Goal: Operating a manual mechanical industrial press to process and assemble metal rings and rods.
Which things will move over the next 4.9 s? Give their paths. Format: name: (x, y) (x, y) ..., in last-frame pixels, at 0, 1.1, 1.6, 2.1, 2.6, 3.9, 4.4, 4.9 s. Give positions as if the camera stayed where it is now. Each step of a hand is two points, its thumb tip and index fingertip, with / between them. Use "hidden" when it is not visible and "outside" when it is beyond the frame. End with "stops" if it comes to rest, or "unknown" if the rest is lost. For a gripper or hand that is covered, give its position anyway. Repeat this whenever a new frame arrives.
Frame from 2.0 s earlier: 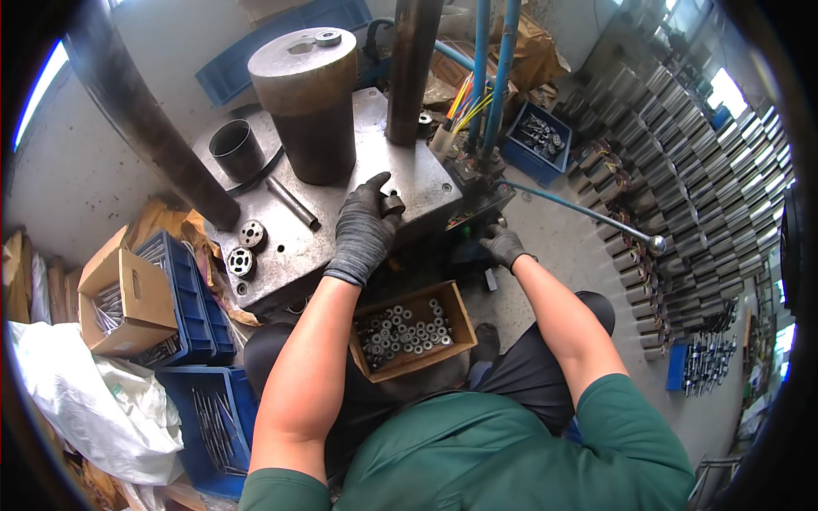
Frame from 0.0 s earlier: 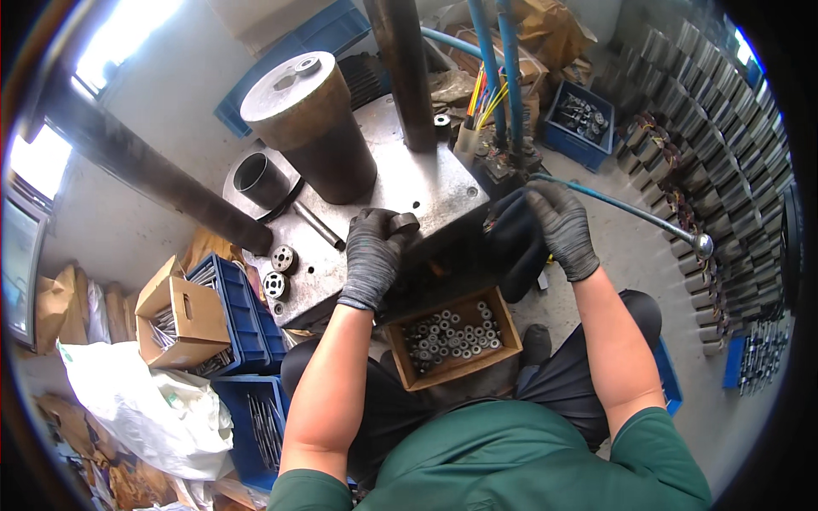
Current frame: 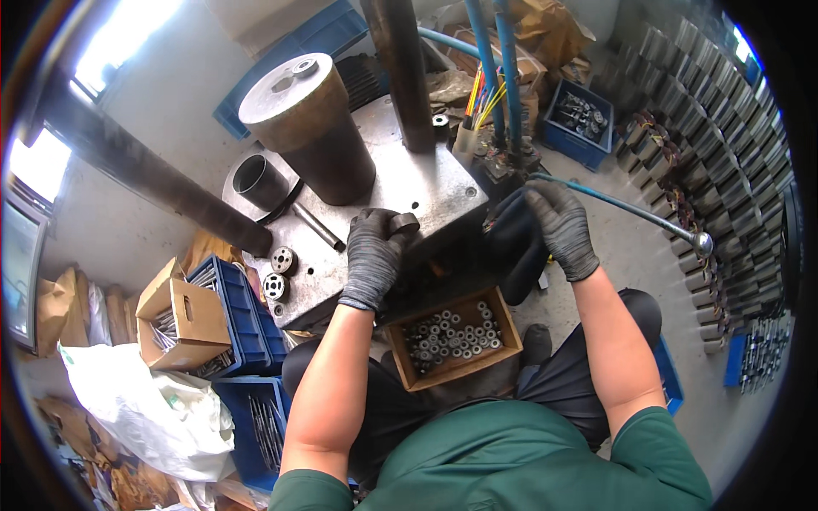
perforated metal rotor: (404, 225) (377, 192) (401, 224) (400, 226) (384, 210) hidden (458, 246) hidden
dark blue cloth: (518, 243) (520, 241) (517, 237) (519, 238) (523, 239) (469, 248) (473, 278) (458, 244)
left hand: (409, 227)/(398, 221) (386, 190)/(379, 189) (409, 235)/(385, 206) (405, 230)/(399, 228) (386, 208)/(384, 207) (475, 253)/(469, 239) (469, 264)/(460, 243) (448, 261)/(454, 235)
right hand: (529, 196)/(528, 185) (541, 188)/(535, 181) (538, 187)/(530, 179) (537, 190)/(529, 183) (544, 189)/(536, 181) (474, 242)/(471, 235) (485, 234)/(477, 231) (474, 236)/(449, 237)

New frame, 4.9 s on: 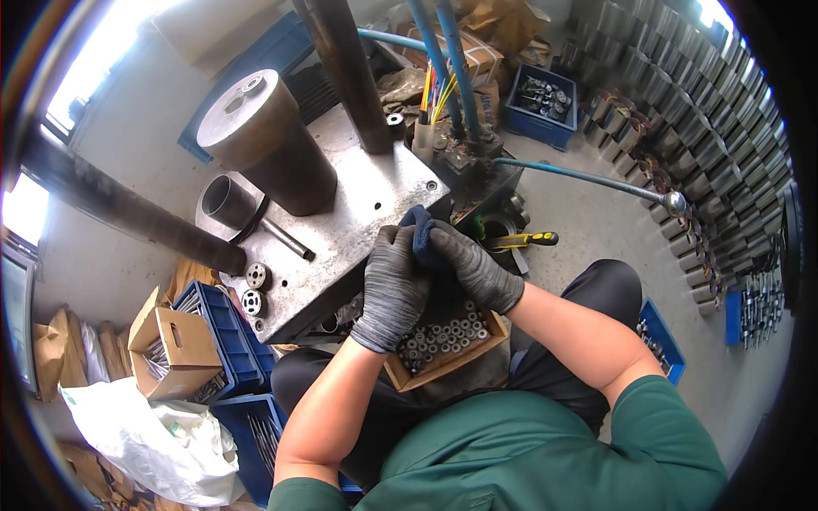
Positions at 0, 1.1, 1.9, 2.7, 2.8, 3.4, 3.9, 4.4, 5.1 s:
perforated metal rotor: hidden hidden (424, 244) (430, 237) (429, 245) (421, 240) (413, 235) (357, 225) (359, 225)
dark blue cloth: (423, 239) (430, 219) (452, 215) (451, 218) (446, 217) (445, 259) (446, 262) (505, 235) (505, 228)
left hand: (417, 257)/(419, 231) (416, 240)/(432, 227) (431, 257)/(419, 240) (424, 252)/(421, 234) (428, 251)/(426, 239) (448, 256)/(434, 228) (400, 244)/(409, 233) (351, 224)/(333, 208) (368, 233)/(346, 209)
right hand: (437, 228)/(414, 233) (428, 252)/(417, 203) (465, 207)/(455, 197) (444, 226)/(434, 209) (445, 230)/(438, 212) (438, 232)/(426, 228) (454, 246)/(451, 231) (497, 212)/(504, 199) (520, 172)/(514, 192)

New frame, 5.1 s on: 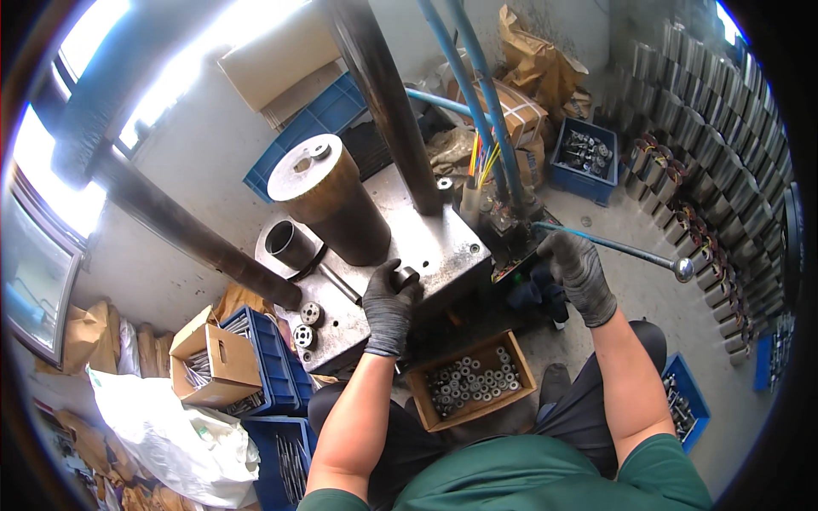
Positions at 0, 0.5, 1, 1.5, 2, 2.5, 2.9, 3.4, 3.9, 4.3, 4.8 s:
perforated metal rotor: (406, 278) (356, 259) (297, 168) stops
slim steel shaft: hidden hidden hidden hidden hidden hidden hidden (284, 459) (230, 399) (372, 311) (420, 288)
left hand: (414, 286)/(396, 263) (370, 259)/(334, 249) (289, 172)/(280, 158) (303, 169)/(292, 156) (224, 317)/(233, 317) (291, 473)/(292, 475) (332, 470)/(322, 472) (305, 474)/(303, 475) (242, 409)/(241, 387) (389, 310)/(398, 301) (445, 324)/(441, 310)
right hand: (548, 241)/(544, 257) (516, 272)/(507, 269) (475, 294)/(475, 287) (474, 309)/(464, 297) (482, 340)/(475, 329) (509, 365)/(504, 359) (513, 380)/(511, 372) (499, 374)/(498, 371) (501, 389)/(500, 384) (505, 382)/(503, 375) (453, 302)/(444, 289)

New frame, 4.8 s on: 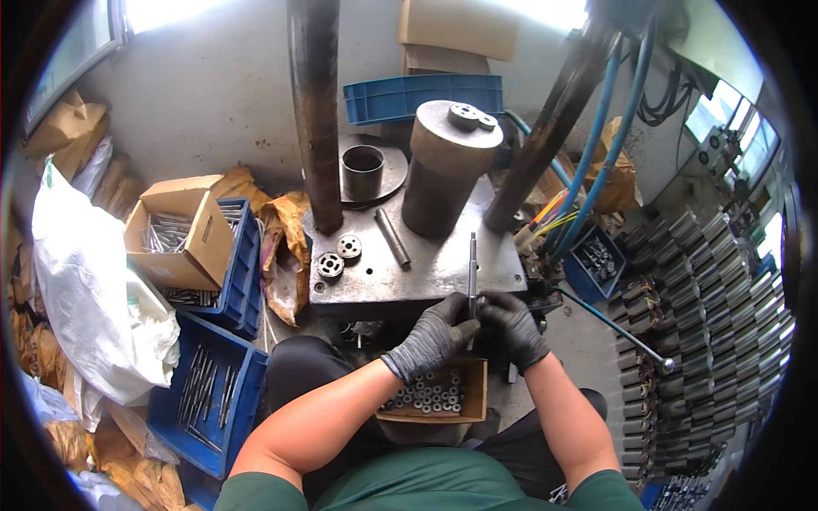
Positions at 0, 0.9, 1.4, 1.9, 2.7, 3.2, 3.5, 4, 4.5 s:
dark metal sleeve tube: (392, 238) (392, 238) (392, 238) (397, 234) (434, 235) (393, 23) (419, 23) (445, 21) (459, 29)
slim steel shaft: (473, 284) (485, 299) (463, 302) (442, 306) (440, 315) (448, 92) (434, 92) (444, 86) (451, 90)
small metal ring: hidden (488, 276) (463, 300) (439, 302) (438, 291) (433, 65) (433, 70) (447, 68) (454, 73)
blue lever with ball knob: (617, 327) (617, 327) (617, 327) (617, 327) (596, 311) (610, 326) (600, 316) (606, 324) (593, 344)
left hand: (479, 325)/(477, 313) (480, 330)/(478, 312) (476, 330)/(475, 309) (458, 321)/(457, 321) (448, 316)/(446, 309) (452, 85)/(450, 84) (443, 84)/(444, 82) (455, 89)/(456, 88) (463, 88)/(456, 88)
right hand: (484, 311)/(478, 297) (492, 262)/(482, 268) (464, 285)/(458, 290) (412, 258)/(403, 251) (608, 346)/(612, 334) (617, 358)/(626, 322) (611, 362)/(618, 336) (613, 368)/(617, 342) (603, 406)/(604, 395)

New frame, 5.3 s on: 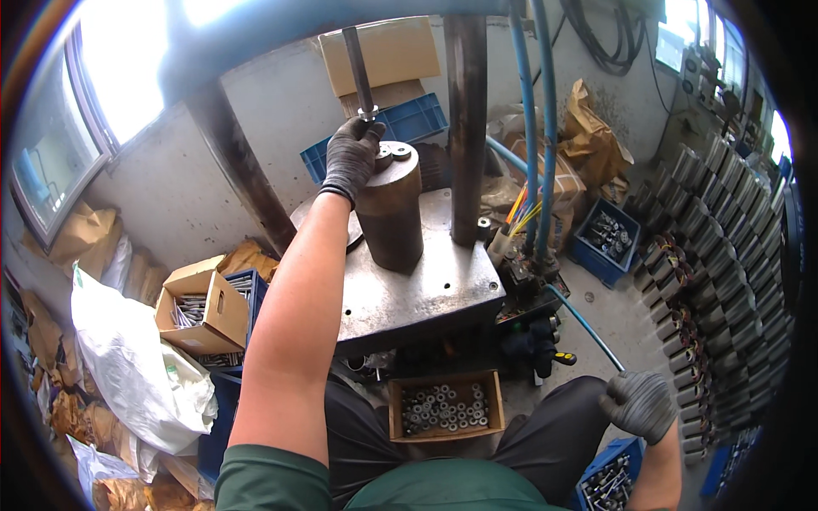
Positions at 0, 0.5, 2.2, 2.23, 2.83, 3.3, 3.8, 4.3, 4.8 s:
dark metal sleeve tube: (358, 68) (358, 74) (364, 86) (364, 86) (365, 88) (365, 88) (366, 86) hidden hidden
small metal ring: (368, 112) (368, 116) (376, 125) (377, 126) (377, 127) (376, 127) (375, 129) hidden hidden
blue lever with ball knob: (593, 335) (596, 332) (597, 329) (597, 328) (597, 324) (603, 259) (594, 241) (601, 289) (616, 314)
left hand: (381, 126)/(376, 125) (381, 126)/(380, 127) (368, 125)/(374, 130) (368, 126)/(375, 131) (363, 126)/(377, 127) (365, 128)/(379, 120) (358, 120)/(360, 117) (407, 112)/(387, 107) (389, 109)/(384, 112)
right hand: (604, 400)/(620, 397) (615, 392)/(617, 381) (617, 390)/(616, 380) (618, 387)/(616, 375) (617, 386)/(617, 375) (621, 190)/(631, 188) (610, 152)/(613, 151) (642, 276)/(637, 264) (476, 413)/(473, 410)

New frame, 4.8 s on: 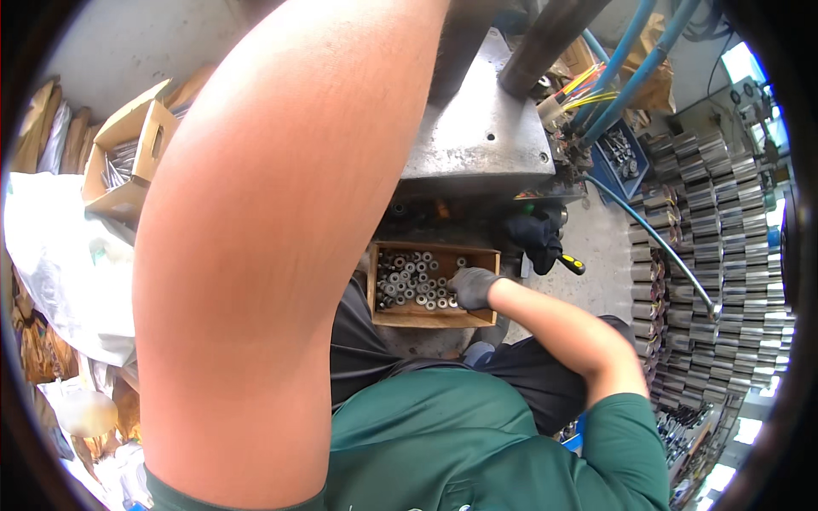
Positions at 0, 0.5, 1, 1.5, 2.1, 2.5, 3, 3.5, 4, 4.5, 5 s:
blue lever with ball knob: (662, 240) (662, 240) (662, 240) (662, 240) (662, 240) (662, 240) (662, 240) (653, 242) (663, 164) (672, 214) (637, 230)
right hand: (459, 296)/(454, 290) (432, 290)/(432, 284) (411, 286)/(411, 277) (504, 6)/outside outside outside (531, 11)/(528, 1) (669, 294)/(676, 282) (717, 97)/(715, 95) (726, 202)/(719, 185) (651, 299)/(646, 276)

